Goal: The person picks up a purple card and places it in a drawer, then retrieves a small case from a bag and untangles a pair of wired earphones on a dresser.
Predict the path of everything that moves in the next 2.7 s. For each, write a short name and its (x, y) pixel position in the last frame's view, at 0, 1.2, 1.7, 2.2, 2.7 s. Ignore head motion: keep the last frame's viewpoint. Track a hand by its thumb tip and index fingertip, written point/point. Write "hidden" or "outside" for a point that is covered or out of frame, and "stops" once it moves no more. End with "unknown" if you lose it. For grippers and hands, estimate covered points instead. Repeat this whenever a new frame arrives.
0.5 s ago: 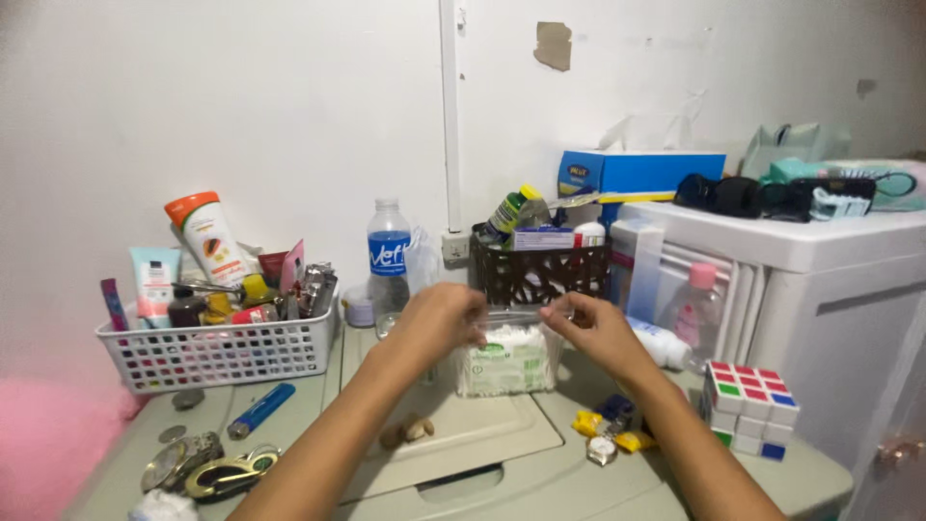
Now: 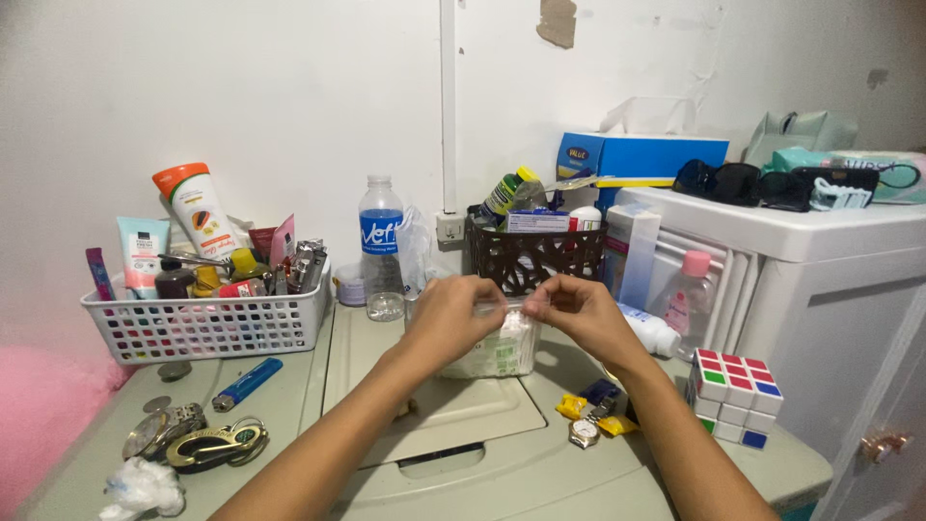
left hand: (504, 312)/(498, 305) (497, 315)/(489, 311) (492, 312)/(488, 309) (492, 319)/(483, 316) (486, 309)/(478, 304)
right hand: (529, 308)/(532, 308) (517, 322)/(519, 308) (516, 318)/(521, 308) (510, 322)/(516, 314) (516, 307)/(521, 305)

